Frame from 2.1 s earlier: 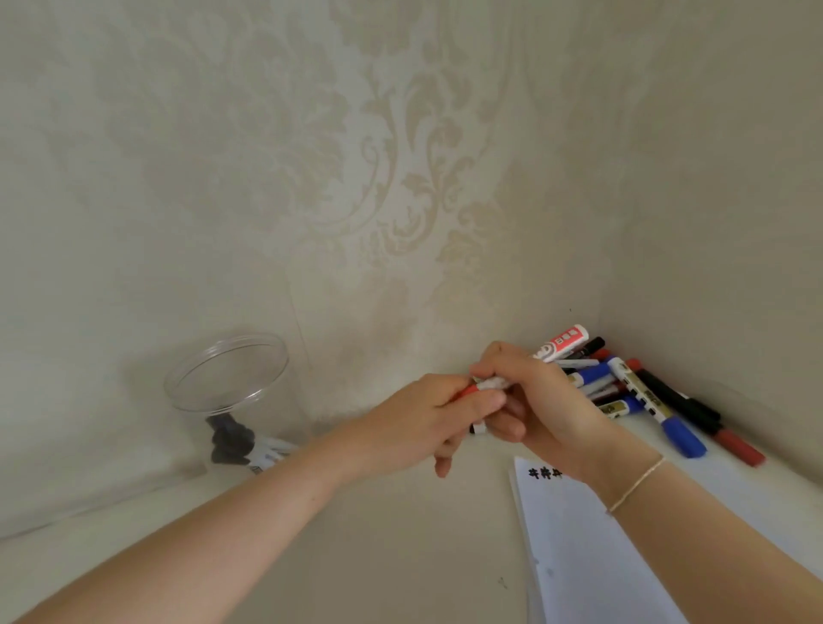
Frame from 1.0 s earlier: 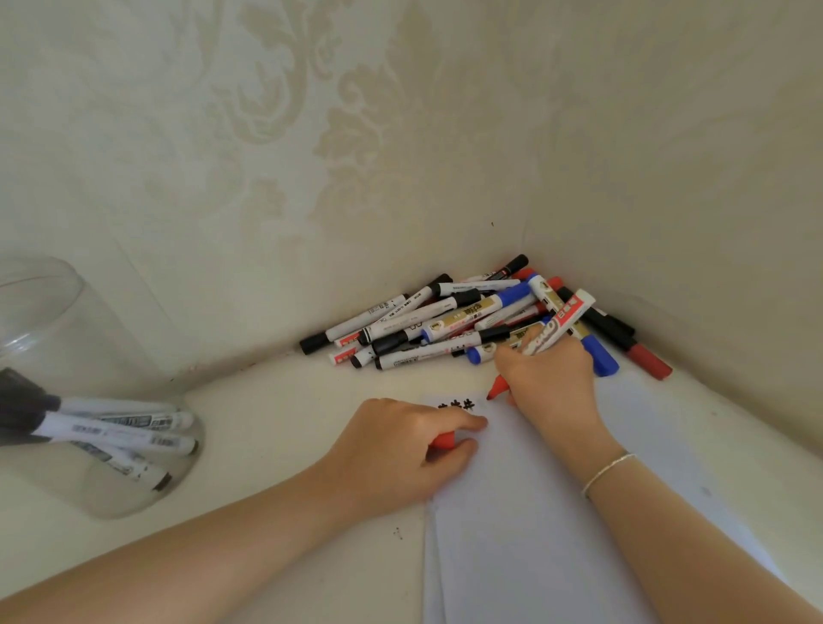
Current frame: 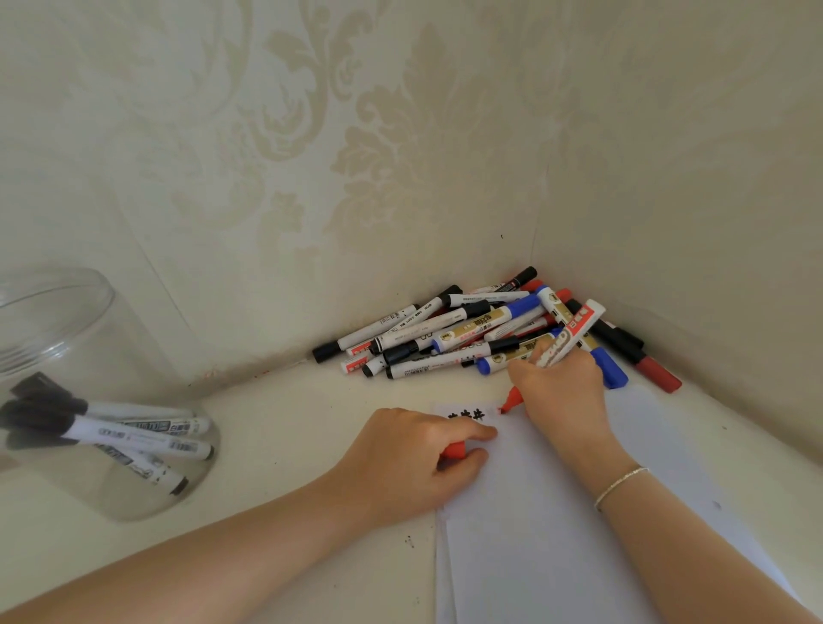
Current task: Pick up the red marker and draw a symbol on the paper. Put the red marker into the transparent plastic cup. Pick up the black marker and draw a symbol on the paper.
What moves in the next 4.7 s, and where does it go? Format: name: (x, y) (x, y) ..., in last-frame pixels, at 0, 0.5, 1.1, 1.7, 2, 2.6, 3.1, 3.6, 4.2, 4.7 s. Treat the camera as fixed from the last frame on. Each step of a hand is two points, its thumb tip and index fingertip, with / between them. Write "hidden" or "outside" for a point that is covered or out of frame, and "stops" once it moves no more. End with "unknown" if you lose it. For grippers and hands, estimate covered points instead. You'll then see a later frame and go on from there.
red-capped white marker: (556, 351) (573, 346) (509, 332) (308, 262) (232, 280) outside (26, 309) (113, 405) stops
black-capped white marker: (365, 333) (365, 333) (365, 333) (365, 333) (365, 333) (365, 333) (316, 352) (233, 279) (298, 329) (340, 271)
left hand: (487, 446)/(504, 427) (481, 432)/(470, 404) (417, 401)/(431, 389) (291, 250)/(271, 299) (160, 196)/(107, 277) outside (57, 270)/(55, 261) (106, 277)/(84, 304) (296, 332)/(274, 328) (327, 309)/(286, 349)
right hand: (512, 362)/(524, 365) (514, 347)/(529, 360) (453, 316)/(460, 344) (393, 205)/(393, 212) (302, 273)/(273, 271) (207, 203)/(173, 250) (331, 334)/(323, 329) (238, 281)/(226, 272) (299, 341)/(298, 329) (323, 272)/(345, 288)

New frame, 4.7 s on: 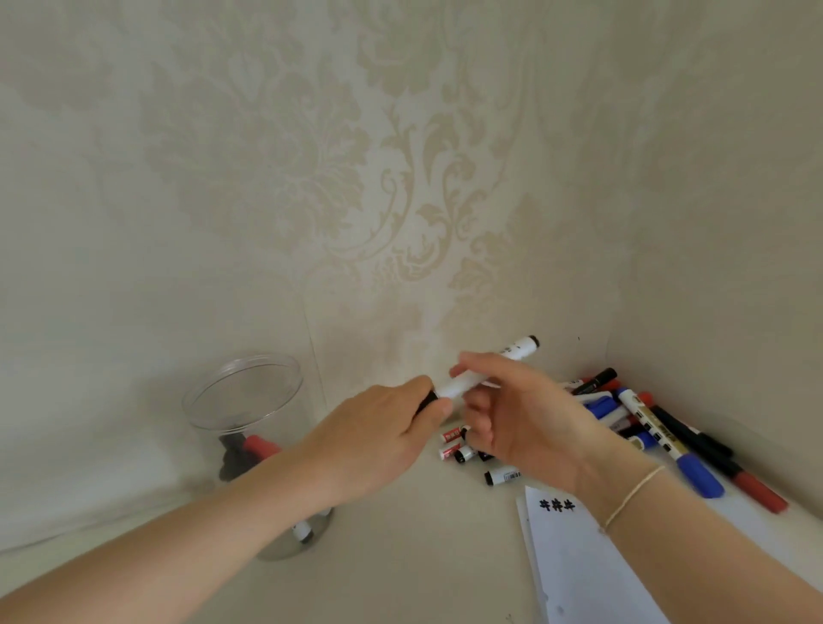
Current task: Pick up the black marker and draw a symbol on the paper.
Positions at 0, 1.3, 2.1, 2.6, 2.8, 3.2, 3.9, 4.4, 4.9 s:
black-capped white marker: (478, 373) (557, 361) (664, 424) (651, 448) (653, 451) (649, 449) (653, 451) (645, 448) (692, 449)
left hand: (455, 398)/(423, 427) (467, 467)/(480, 499) (579, 523)/(572, 483) (627, 602)/(642, 533) (628, 605)/(641, 527) (630, 608)/(638, 523) (628, 606)/(638, 523) (627, 608)/(638, 525) (512, 532)/(486, 495)
right hand: (454, 370)/(470, 383) (511, 368)/(540, 386) (597, 419)/(607, 428) (606, 463)/(626, 472) (609, 466)/(630, 476) (606, 464)/(630, 476) (603, 465)/(626, 478) (601, 467)/(623, 475) (618, 430)/(635, 451)

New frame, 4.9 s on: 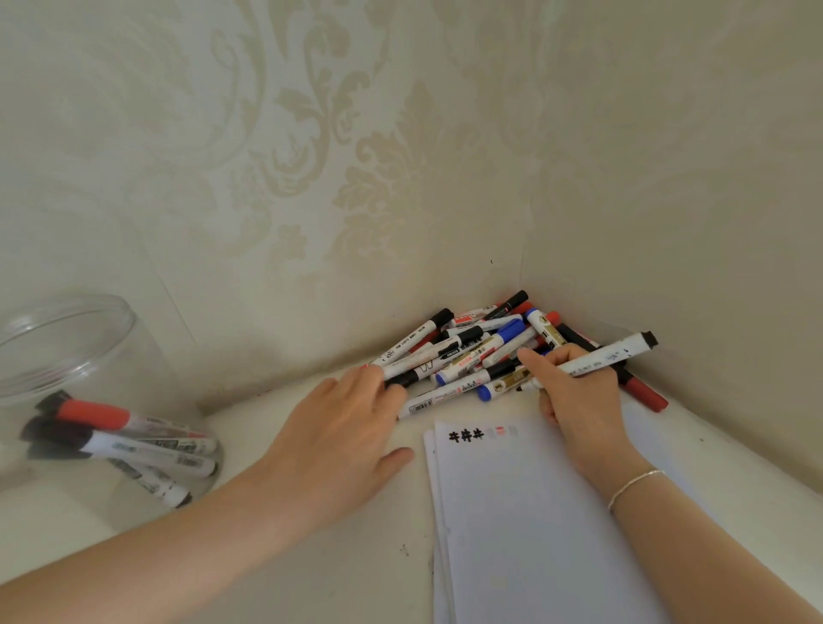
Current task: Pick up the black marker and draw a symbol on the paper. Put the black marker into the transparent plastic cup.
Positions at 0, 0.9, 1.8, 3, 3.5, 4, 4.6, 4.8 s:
black-capped white marker: (589, 362) (493, 337) (360, 358) outside (134, 358) hidden hidden hidden
black-capped white marker: (411, 338) (411, 338) (411, 338) (411, 338) (383, 350) (268, 333) (295, 335) (308, 333)
black-capped white marker: hidden hidden hidden hidden hidden hidden (313, 367) (324, 352)
left hand: (411, 464)/(387, 430) (404, 424)/(386, 414) (331, 324)/(290, 355) outside (146, 360)/(148, 370) (114, 235)/(109, 260) (296, 370)/(283, 327) (300, 365)/(307, 364)
right hand: (522, 350)/(537, 369) (441, 325)/(446, 339) (363, 305)/(403, 354) (359, 391)/(351, 358) (376, 455)/(353, 423) (284, 333)/(263, 325) (306, 306)/(293, 292) (321, 310)/(314, 288)

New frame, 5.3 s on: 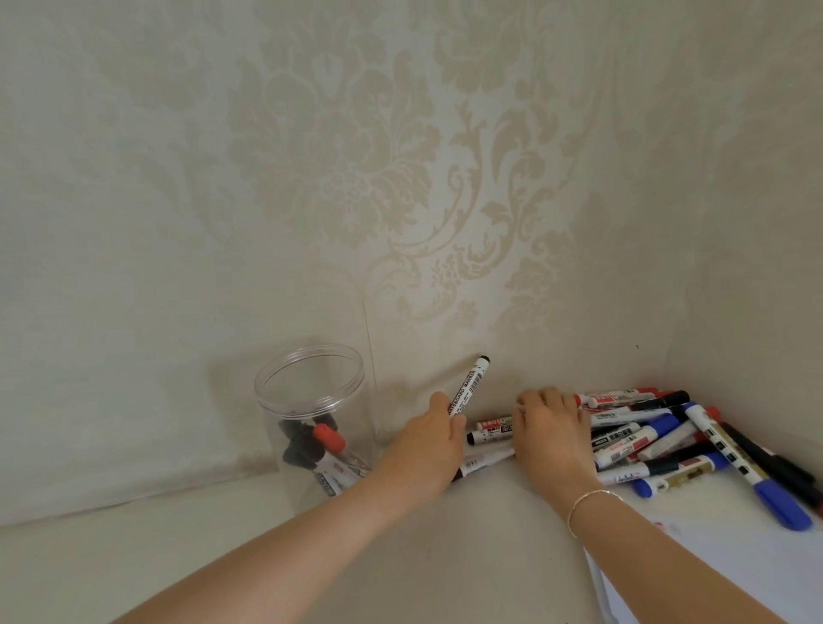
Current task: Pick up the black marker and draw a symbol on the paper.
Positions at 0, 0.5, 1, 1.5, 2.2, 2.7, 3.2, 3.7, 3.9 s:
black-capped white marker: (467, 390) (492, 378) (552, 366) (679, 395) (744, 471) (742, 472) (741, 471) (761, 474) (756, 481)
left hand: (462, 407)/(453, 418) (481, 397)/(470, 441) (519, 441)/(505, 474) (578, 472)/(547, 482) (683, 572)/(680, 545) (701, 584)/(657, 575) (700, 586)/(655, 575) (706, 569)/(659, 558) (650, 503)/(623, 524)
right hand: (524, 408)/(522, 405) (463, 372)/(488, 390) (540, 356)/(535, 364) (662, 360)/(654, 398) (697, 474)/(714, 485) (697, 477)/(722, 490) (689, 480)/(704, 488) (697, 469)/(725, 483) (690, 444)/(696, 461)

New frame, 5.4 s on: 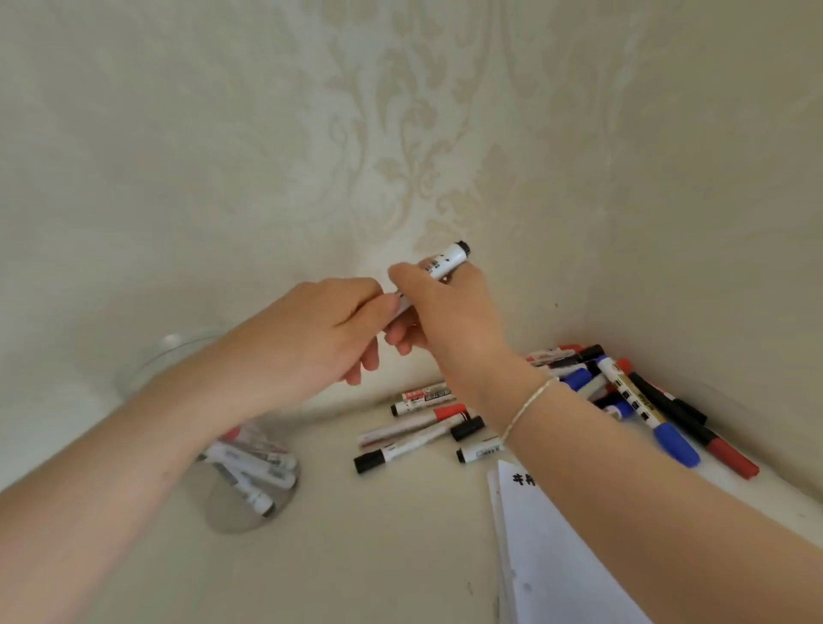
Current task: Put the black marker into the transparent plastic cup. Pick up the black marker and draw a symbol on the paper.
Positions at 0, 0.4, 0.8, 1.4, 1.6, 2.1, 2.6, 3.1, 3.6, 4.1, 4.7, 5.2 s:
black-capped white marker: (422, 279) (205, 251) (156, 310) (192, 347) (239, 400) hidden hidden hidden hidden hidden hidden hidden
black-capped white marker: (411, 443) (411, 443) (388, 459) (351, 385) (338, 382) (344, 358) (442, 332) (590, 365) (652, 418) stops
left hand: (398, 287)/(391, 343) (207, 248)/(223, 277) (156, 297)/(138, 295) (199, 316)/(199, 322) (225, 372)/(247, 370) (326, 342)/(333, 342) (423, 359)/(407, 387) (481, 435)/(447, 428) (585, 536)/(542, 528) (584, 538)/(538, 534) stops
right hand: (393, 278)/(403, 296) (329, 314)/(342, 330) (389, 446)/(370, 432) (320, 365)/(320, 375) (314, 372)/(304, 370) (345, 369)/(343, 376) (371, 330)/(395, 363) (519, 370)/(540, 379) (606, 422)/(625, 435) (614, 430)/(637, 443) stops

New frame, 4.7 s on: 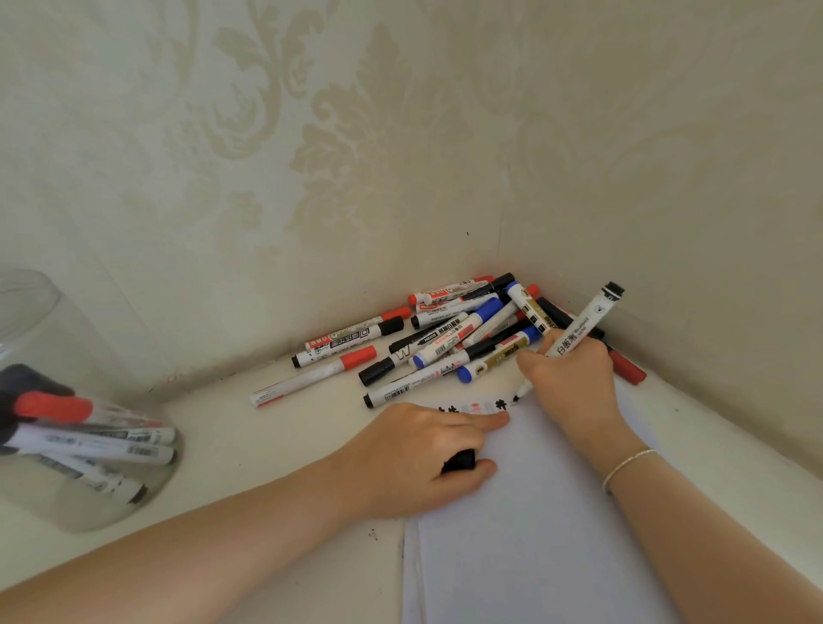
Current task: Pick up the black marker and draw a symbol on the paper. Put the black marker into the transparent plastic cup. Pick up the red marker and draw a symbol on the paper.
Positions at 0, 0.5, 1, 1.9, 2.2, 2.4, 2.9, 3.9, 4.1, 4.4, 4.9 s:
black-capped white marker: (570, 338) (566, 339) (603, 322) (436, 300) (338, 295) (245, 231) outside (65, 344) (88, 363) stops
red-capped white marker: (314, 377) (314, 377) (314, 377) (314, 377) (314, 377) (314, 377) (314, 377) (276, 254) (297, 250) (362, 270) (492, 237)
left hand: (494, 460)/(447, 466) (493, 461)/(447, 466) (488, 420)/(469, 433) (393, 297)/(387, 353) (274, 256)/(248, 328) (179, 182)/(153, 232) outside (32, 211)/(9, 241) (262, 302)/(247, 292) (333, 311)/(335, 358) (466, 281)/(420, 336)
right hand: (524, 350)/(539, 361) (524, 352)/(541, 365) (526, 301)/(551, 326) (376, 277)/(404, 311) (359, 286)/(378, 303) (276, 206)/(291, 222) (223, 304)/(233, 315) (260, 216)/(266, 219) (293, 211)/(291, 218) (279, 295)/(315, 307) (427, 262)/(459, 280)

